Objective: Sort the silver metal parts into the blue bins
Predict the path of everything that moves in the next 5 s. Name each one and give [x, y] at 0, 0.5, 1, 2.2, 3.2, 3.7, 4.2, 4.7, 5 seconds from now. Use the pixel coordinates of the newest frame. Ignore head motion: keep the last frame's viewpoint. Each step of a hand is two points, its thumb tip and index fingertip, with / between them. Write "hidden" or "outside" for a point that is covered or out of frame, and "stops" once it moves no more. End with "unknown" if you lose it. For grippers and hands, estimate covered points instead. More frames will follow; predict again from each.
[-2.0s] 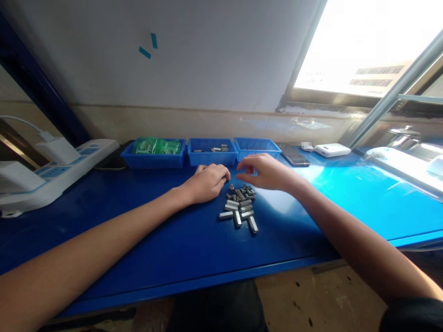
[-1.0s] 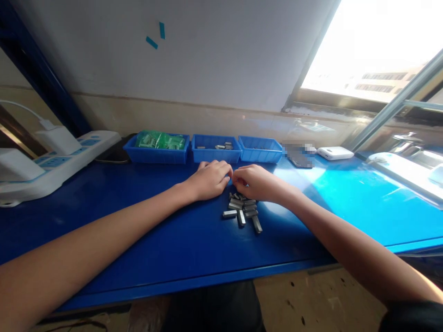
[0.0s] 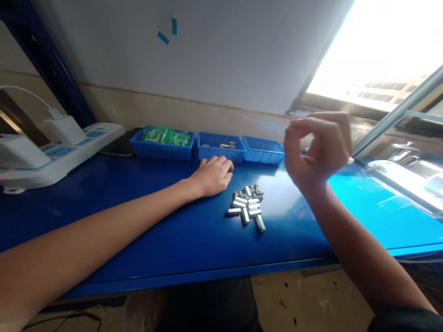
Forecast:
silver hex standoff: [247, 191] [245, 189] [250, 121] hidden hidden hidden hidden hidden hidden
short silver screw: hidden hidden hidden [232, 192] [232, 192] [232, 192] [273, 119] hidden hidden
left hand: [231, 174]/[231, 172] [232, 175]/[230, 174] [232, 175]/[230, 174] [228, 184]/[228, 186] [224, 178]/[224, 179] stops
right hand: [276, 136]/[269, 131] [247, 195]/[244, 189] [251, 131]/[254, 127] [257, 153]/[259, 150] [237, 177]/[238, 175] [239, 186]/[235, 180] [270, 130]/[264, 127] [247, 185]/[245, 187] [242, 187]/[244, 185]

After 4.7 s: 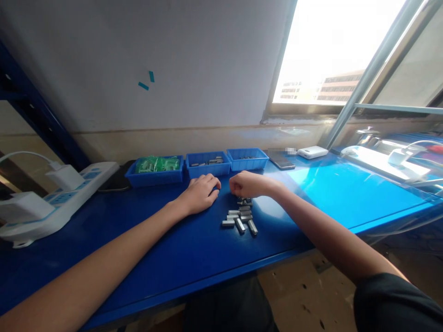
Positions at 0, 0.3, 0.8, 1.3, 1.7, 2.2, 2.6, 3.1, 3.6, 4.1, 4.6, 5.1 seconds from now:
short silver screw: hidden hidden hidden hidden hidden hidden hidden [231, 177] [227, 175] [233, 154] hidden hidden
short silver screw: hidden hidden hidden hidden hidden hidden hidden hidden hidden hidden [216, 176] [225, 173]
left hand: [218, 191]/[219, 191] [218, 191]/[219, 191] [218, 191]/[219, 191] [220, 191]/[220, 191] [213, 178]/[214, 179] [210, 178]/[215, 178] [212, 183]/[215, 188] [212, 184]/[213, 189] [211, 183]/[213, 189] [212, 188]/[222, 190] [216, 176]/[211, 175] [219, 177]/[216, 181]
right hand: [238, 194]/[236, 196] [233, 196]/[235, 194] [233, 169]/[231, 170] [240, 186]/[239, 162] [216, 229]/[212, 205] [217, 185]/[213, 183] [225, 184]/[219, 186] [241, 161]/[237, 156] [229, 180]/[226, 176] [236, 157]/[232, 158] [218, 185]/[216, 178] [227, 171]/[225, 169]

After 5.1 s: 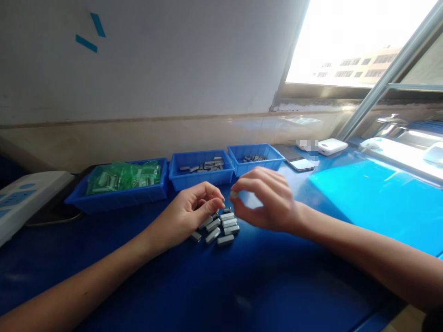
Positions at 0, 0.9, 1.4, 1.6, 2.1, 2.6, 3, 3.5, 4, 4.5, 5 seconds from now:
left hand: [224, 200]/[219, 202] [242, 130]/[235, 118] [229, 213]/[225, 211] [225, 209]/[221, 214] [205, 200]/[212, 201] [195, 200]/[205, 194] [209, 203]/[212, 200] [211, 205]/[212, 207] [202, 202]/[204, 208] [183, 244]/[193, 227] [202, 229]/[197, 229]
right hand: [238, 190]/[234, 188] [231, 214]/[226, 215] [261, 148]/[260, 141] [263, 161]/[261, 158] [225, 218]/[210, 211] [211, 218]/[201, 218] [241, 163]/[231, 153] [219, 202]/[213, 192] [207, 229]/[193, 201] [207, 238]/[199, 213] [205, 235]/[202, 225]

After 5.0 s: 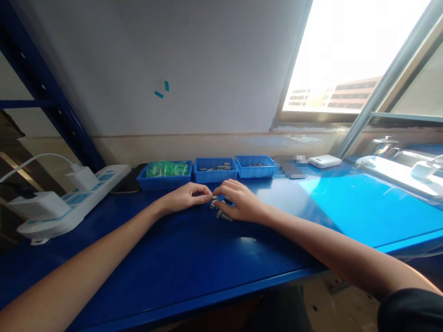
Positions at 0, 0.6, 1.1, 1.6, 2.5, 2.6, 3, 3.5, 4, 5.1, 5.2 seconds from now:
silver hex standoff: hidden [214, 201] [212, 188] [251, 132] hidden hidden hidden hidden hidden hidden hidden
silver hex standoff: hidden hidden hidden [221, 200] [231, 153] [222, 169] hidden hidden hidden hidden hidden
silver hex standoff: hidden hidden hidden hidden [222, 207] [221, 200] [221, 172] hidden hidden hidden hidden
silver hex standoff: hidden hidden hidden hidden hidden hidden hidden [220, 188] [246, 138] hidden hidden
left hand: [215, 199]/[211, 204] [216, 201]/[215, 199] [213, 187]/[210, 180] [220, 202]/[219, 201] [223, 215]/[218, 209] [222, 205]/[216, 204] [218, 191]/[219, 187] [220, 189]/[220, 189] [230, 208]/[234, 207] [220, 197]/[216, 200] [219, 191]/[217, 195]
right hand: [215, 203]/[214, 199] [230, 168]/[229, 164] [215, 192]/[214, 190] [253, 146]/[253, 140] [234, 158]/[236, 157] [227, 173]/[231, 171] [225, 176]/[226, 176] [222, 188]/[224, 185] [247, 150]/[244, 148] [217, 199]/[223, 198] [218, 194]/[224, 194]

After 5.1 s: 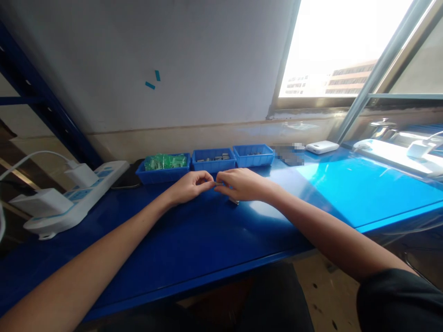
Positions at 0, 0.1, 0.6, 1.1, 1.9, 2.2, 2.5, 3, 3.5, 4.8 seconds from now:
blue plastic bin: [213, 160] [213, 160] [213, 160] [213, 160] [211, 160] [225, 172] [227, 169] [217, 163] [218, 163] [216, 169]
silver hex standoff: [215, 184] [220, 180] [225, 155] hidden hidden hidden hidden hidden hidden hidden
silver hex standoff: [234, 201] [234, 201] [230, 200] [214, 169] hidden hidden hidden hidden hidden hidden
left hand: [219, 185]/[215, 188] [217, 179]/[216, 184] [231, 201]/[234, 201] [209, 164]/[208, 164] [235, 168]/[226, 163] [230, 187]/[215, 178] [224, 181]/[218, 179] [209, 170]/[213, 167] [212, 173]/[218, 169] [212, 164]/[198, 162]
right hand: [216, 186]/[222, 186] [217, 181]/[223, 182] [225, 158]/[229, 155] [221, 169]/[224, 172] [254, 151]/[254, 162] [266, 154]/[267, 154] [271, 157]/[267, 160] [265, 152]/[259, 151] [261, 154]/[256, 152] unknown

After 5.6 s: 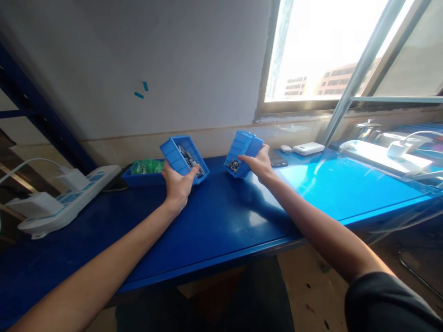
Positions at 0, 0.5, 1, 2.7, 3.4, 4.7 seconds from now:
blue plastic bin: [184, 159] [195, 159] [197, 157] [203, 149] [202, 165] [205, 164]
blue plastic bin: [242, 154] [237, 155] [231, 155] hidden [246, 149] [240, 157]
left hand: [199, 166]/[179, 154] [209, 173]/[182, 159] [210, 174]/[187, 156] [198, 140]/[200, 138] [200, 155]/[204, 154] [205, 153]/[205, 146]
right hand: [240, 156]/[257, 146] [230, 162]/[249, 147] [222, 166]/[240, 147] unknown

